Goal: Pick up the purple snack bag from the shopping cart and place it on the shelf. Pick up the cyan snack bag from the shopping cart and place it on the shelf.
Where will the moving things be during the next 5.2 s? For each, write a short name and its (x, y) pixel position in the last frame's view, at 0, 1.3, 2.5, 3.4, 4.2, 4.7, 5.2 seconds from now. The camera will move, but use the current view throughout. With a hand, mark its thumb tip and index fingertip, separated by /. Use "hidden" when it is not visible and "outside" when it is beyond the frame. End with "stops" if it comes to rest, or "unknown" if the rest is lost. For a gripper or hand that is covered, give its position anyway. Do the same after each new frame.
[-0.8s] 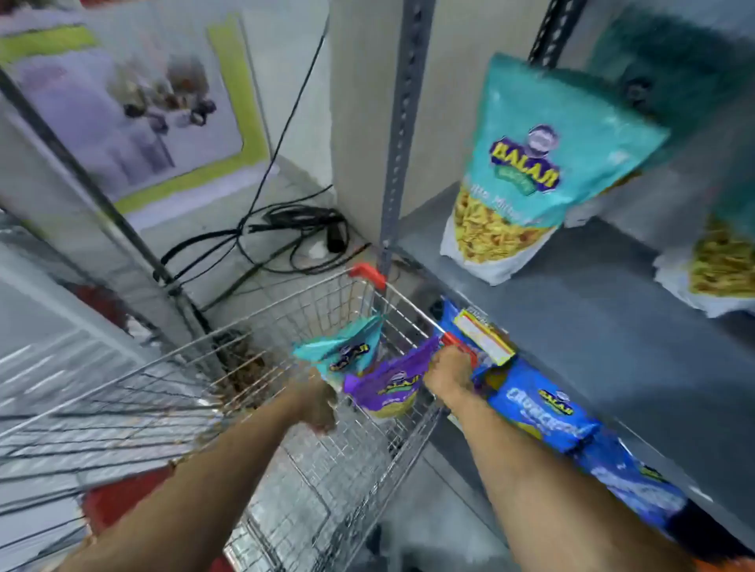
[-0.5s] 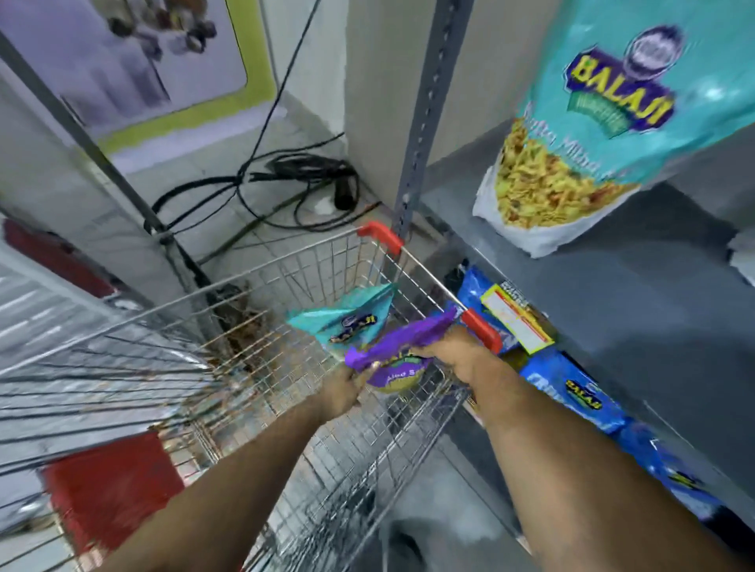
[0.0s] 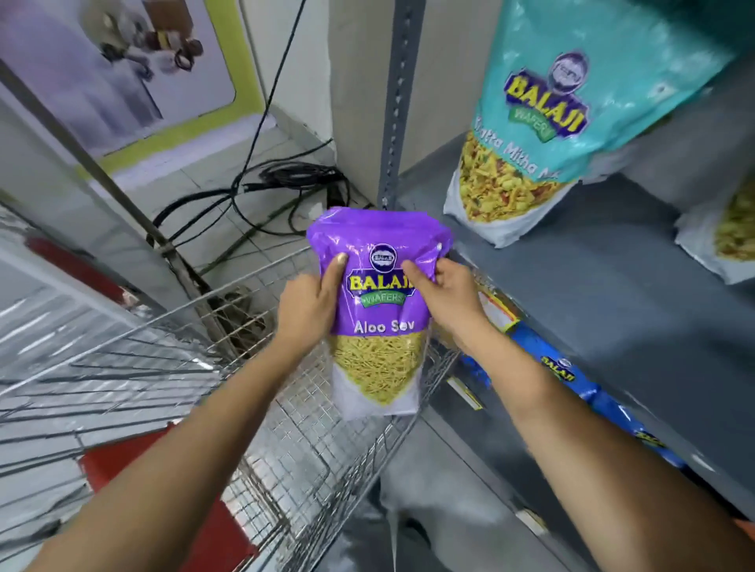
purple Balaji Aloo Sev snack bag: (380, 313) outside outside stops
cyan Balaji Khatta Mitha snack bag: (343, 318) (343, 318) (346, 316) (719, 249) (743, 252) outside outside
left hand: (341, 254)/(330, 307) outside (324, 309)/(318, 318) (703, 164)/(659, 200) (523, 236)/(471, 183) (523, 238)/(473, 164) (521, 240)/(472, 163)
right hand: (400, 261)/(406, 280) outside (361, 295)/(364, 303) outside (646, 325)/(688, 297) (657, 331)/(695, 310) (651, 336)/(704, 309)

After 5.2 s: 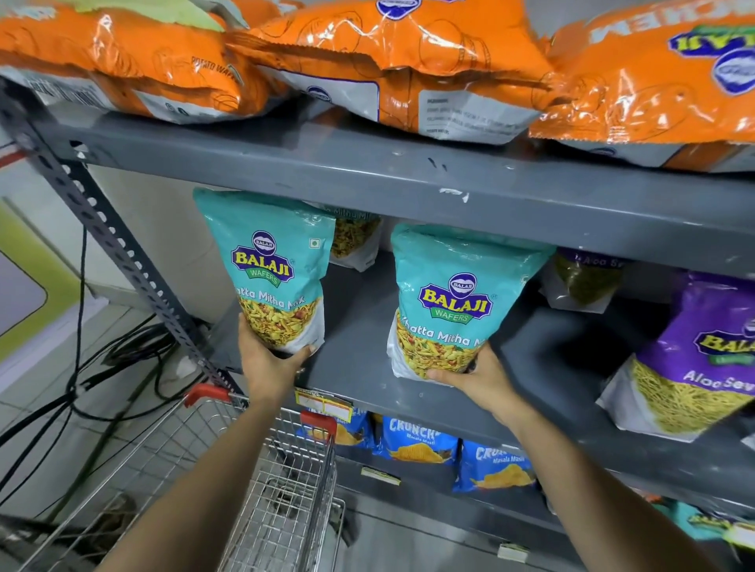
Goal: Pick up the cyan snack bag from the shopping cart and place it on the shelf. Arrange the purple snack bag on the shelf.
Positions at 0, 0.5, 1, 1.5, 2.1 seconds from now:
purple Balaji Aloo Sev snack bag: (690, 363) (690, 363) (681, 358) (634, 353) (626, 350)
cyan Balaji Khatta Mitha snack bag: (270, 271) (300, 301) stops
left hand: (314, 348)/(247, 310) (431, 412)/(439, 410) (694, 453)/(631, 372) (656, 433)/(600, 366) (648, 433)/(594, 367)
right hand: (426, 376)/(451, 336) (539, 412)/(550, 386) outside outside outside

